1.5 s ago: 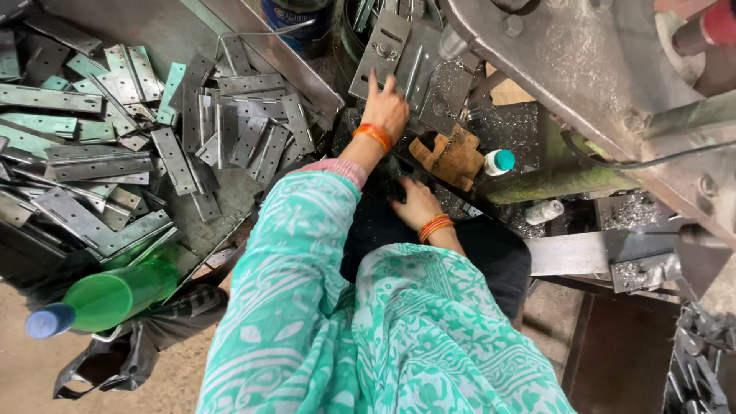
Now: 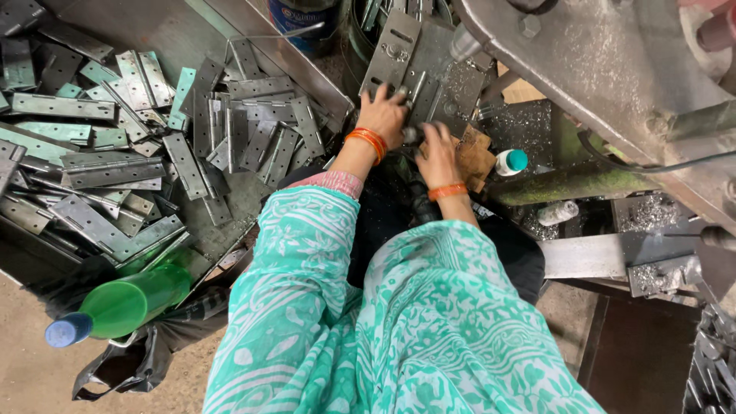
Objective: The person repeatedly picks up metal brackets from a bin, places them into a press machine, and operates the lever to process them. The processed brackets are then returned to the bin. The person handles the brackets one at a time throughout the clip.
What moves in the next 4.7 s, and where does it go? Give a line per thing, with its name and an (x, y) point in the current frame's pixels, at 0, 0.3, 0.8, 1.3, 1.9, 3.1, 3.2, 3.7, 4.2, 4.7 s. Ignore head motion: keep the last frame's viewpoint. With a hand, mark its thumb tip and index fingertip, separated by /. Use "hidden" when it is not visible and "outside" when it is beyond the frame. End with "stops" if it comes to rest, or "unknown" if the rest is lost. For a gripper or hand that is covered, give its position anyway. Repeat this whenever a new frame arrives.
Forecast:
black press lever handle: (422, 207) (406, 199) (396, 212) (405, 197) (398, 199) (394, 222) (396, 219) (409, 202) (396, 210) (397, 199)
steel hinge bracket: (416, 98) (420, 89) (417, 82) (418, 86) (419, 71) (427, 66) (429, 67) (432, 53) (422, 44) hidden
left hand: (406, 138)/(402, 111) (404, 125)/(407, 105) (398, 118)/(401, 104) (400, 115)/(400, 111) (404, 105)/(403, 102) (413, 99)/(411, 96) (416, 98)/(413, 94) (419, 93)/(412, 93) (413, 89)/(405, 77) (217, 153)/(193, 141)
right hand: (417, 148)/(420, 122) (403, 211)/(416, 181) (392, 226)/(403, 196) (401, 210)/(409, 184) (395, 212)/(404, 188) (388, 226)/(398, 205) (387, 228)/(393, 207) (403, 214)/(414, 190) (385, 219)/(392, 195) (385, 211)/(390, 186)

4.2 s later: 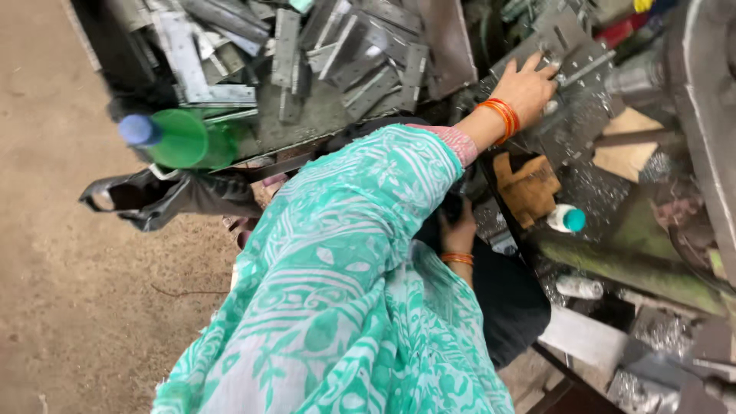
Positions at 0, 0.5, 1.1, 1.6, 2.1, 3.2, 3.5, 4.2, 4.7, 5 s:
black press lever handle: (453, 207) (467, 197) (466, 195) (465, 194) (461, 194) (476, 214) (476, 214) (453, 206) (469, 195) (448, 206)
steel hinge bracket: (285, 48) (285, 48) (275, 38) (260, 31) (335, 38) (526, 124) (533, 114) (546, 100) (554, 92) (552, 89)
left hand: (544, 106)/(543, 91) (322, 66)/(308, 42) (278, 57)/(276, 45) (271, 65)/(266, 42) (337, 50)/(307, 20) (526, 128)/(533, 98) (496, 144)/(504, 128) (504, 130)/(513, 117) (527, 110)/(521, 103) (522, 113)/(519, 106)
right hand: (441, 210)/(458, 191) (452, 202)/(468, 182) (452, 199)/(468, 180) (452, 198)/(468, 181) (451, 195)/(476, 171) (517, 158)/(509, 152) (512, 177)/(518, 164) (435, 214)/(465, 194) (456, 204)/(476, 188) (432, 214)/(451, 197)

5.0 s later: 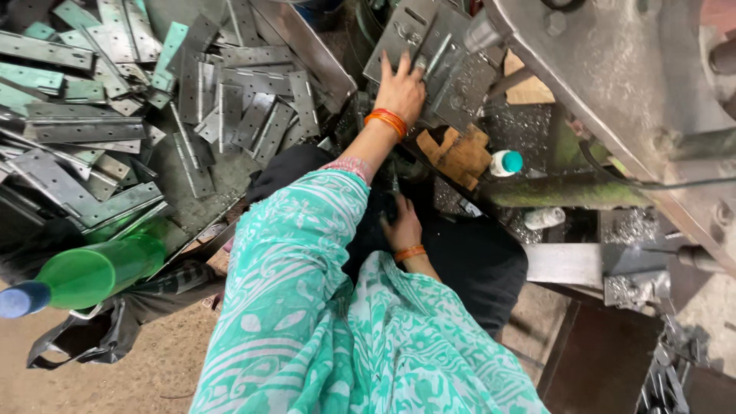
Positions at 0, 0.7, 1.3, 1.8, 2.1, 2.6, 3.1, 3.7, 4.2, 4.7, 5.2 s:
black press lever handle: (391, 207) (390, 217) (400, 201) (395, 202) (408, 192) (413, 184) (423, 207) (423, 207) (396, 214) (398, 208) (407, 195)
steel hinge bracket: (437, 62) (446, 63) (449, 46) (449, 40) (434, 75) (433, 95) (472, 105) (431, 91) (437, 87) (437, 72) (438, 64)
left hand: (419, 95)/(415, 89) (428, 94)/(422, 90) (434, 82)/(424, 79) (427, 78)/(421, 73) (416, 117)/(412, 111) (427, 110)/(431, 100) (440, 89)/(441, 79) (406, 124)/(410, 105) (409, 117)/(413, 105) (419, 102)/(415, 97) (418, 94)/(417, 92)
right hand: (381, 220)/(392, 197) (378, 223)/(389, 201) (392, 214)/(404, 190) (388, 213)/(401, 188) (400, 202)/(411, 178) (409, 187)/(422, 167) (489, 136)/(501, 131) (425, 169)/(437, 144) (385, 223)/(397, 194) (391, 217)/(404, 193) (399, 206)/(410, 181)

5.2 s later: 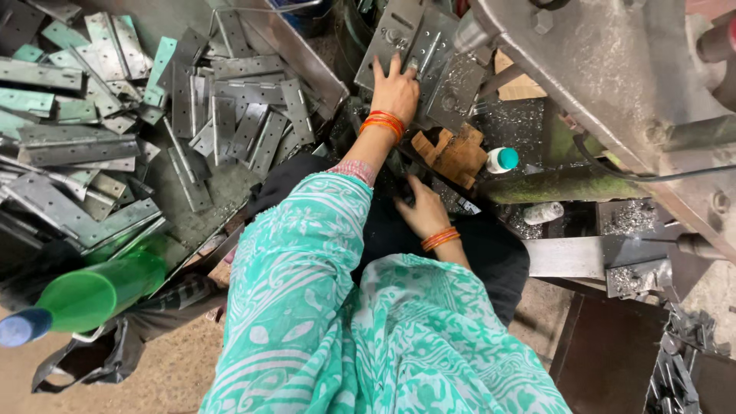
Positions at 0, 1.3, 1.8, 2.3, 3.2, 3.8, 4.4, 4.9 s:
black press lever handle: (405, 192) (392, 207) (397, 187) stops
steel hinge bracket: (429, 60) (440, 30) hidden hidden hidden hidden hidden hidden
steel hinge bracket: (192, 183) (192, 183) (192, 183) (181, 163) (180, 176) (179, 186) (352, 87) (415, 85)
left hand: (411, 91)/(409, 89) (430, 74)/(423, 65) (284, 109)/(277, 91) (195, 178)/(188, 171) (202, 194)/(192, 183) (187, 206)/(169, 188) (343, 94)/(332, 59) (407, 126)/(397, 105)
right hand: (397, 203)/(407, 177) (381, 216)/(390, 194) (389, 191)/(396, 169) (389, 189)/(396, 166) (388, 188)/(395, 166) (388, 189)/(395, 166) (392, 196)/(400, 170) (394, 197)/(406, 170)

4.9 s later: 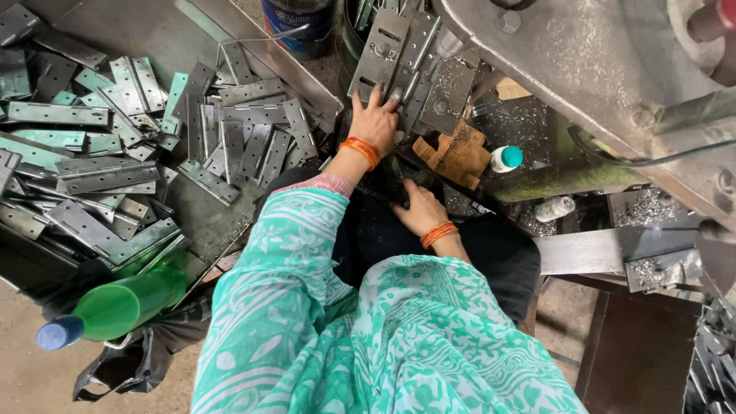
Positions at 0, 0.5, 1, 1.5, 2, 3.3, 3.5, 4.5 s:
black press lever handle: (399, 195) (390, 219) (398, 195) (394, 210) (393, 214) (403, 201) (390, 223) (399, 189)
steel hinge bracket: (407, 98) (412, 89) (415, 74) (414, 70) (418, 64) (423, 54) (425, 54) (409, 95)
left hand: (402, 136)/(392, 118) (396, 124)/(395, 111) (398, 107)/(395, 100) (397, 101)/(395, 97) (399, 100)/(400, 96) (409, 94)/(405, 90) (411, 91)/(406, 88) (397, 128)/(395, 118)
right hand: (394, 206)/(405, 178) (383, 228)/(390, 204) (394, 206)/(404, 185) (386, 221)/(397, 194) (383, 222)/(392, 199) (396, 214)/(405, 188) (383, 228)/(391, 204) (395, 201)/(405, 176)

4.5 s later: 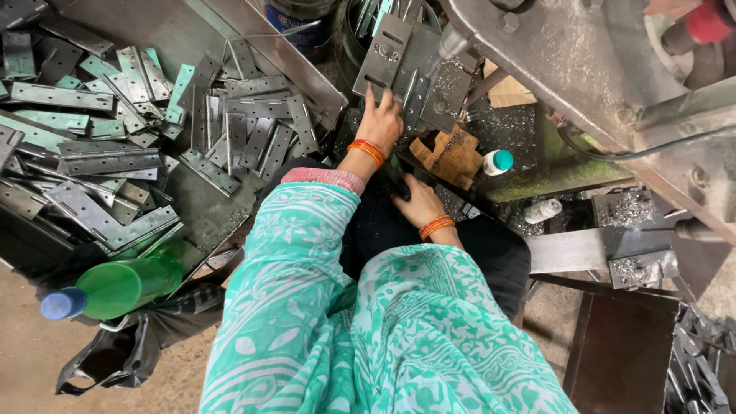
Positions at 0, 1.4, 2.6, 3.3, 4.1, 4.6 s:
black press lever handle: (398, 186) (416, 205) (386, 214) (386, 215) (384, 219) (401, 198)
steel hinge bracket: (409, 97) (433, 117) (408, 88) (409, 78) (415, 70) (417, 61)
left hand: (398, 126)/(396, 117) (402, 109)/(402, 97) (394, 126)/(395, 105) (400, 104)/(397, 102) (407, 99)/(405, 94) (412, 97)/(404, 96)
right hand: (394, 197)/(404, 174) (444, 146)/(454, 134) (380, 225)/(390, 197) (380, 226)/(389, 199) (378, 229)/(388, 203) (398, 212)/(406, 183)

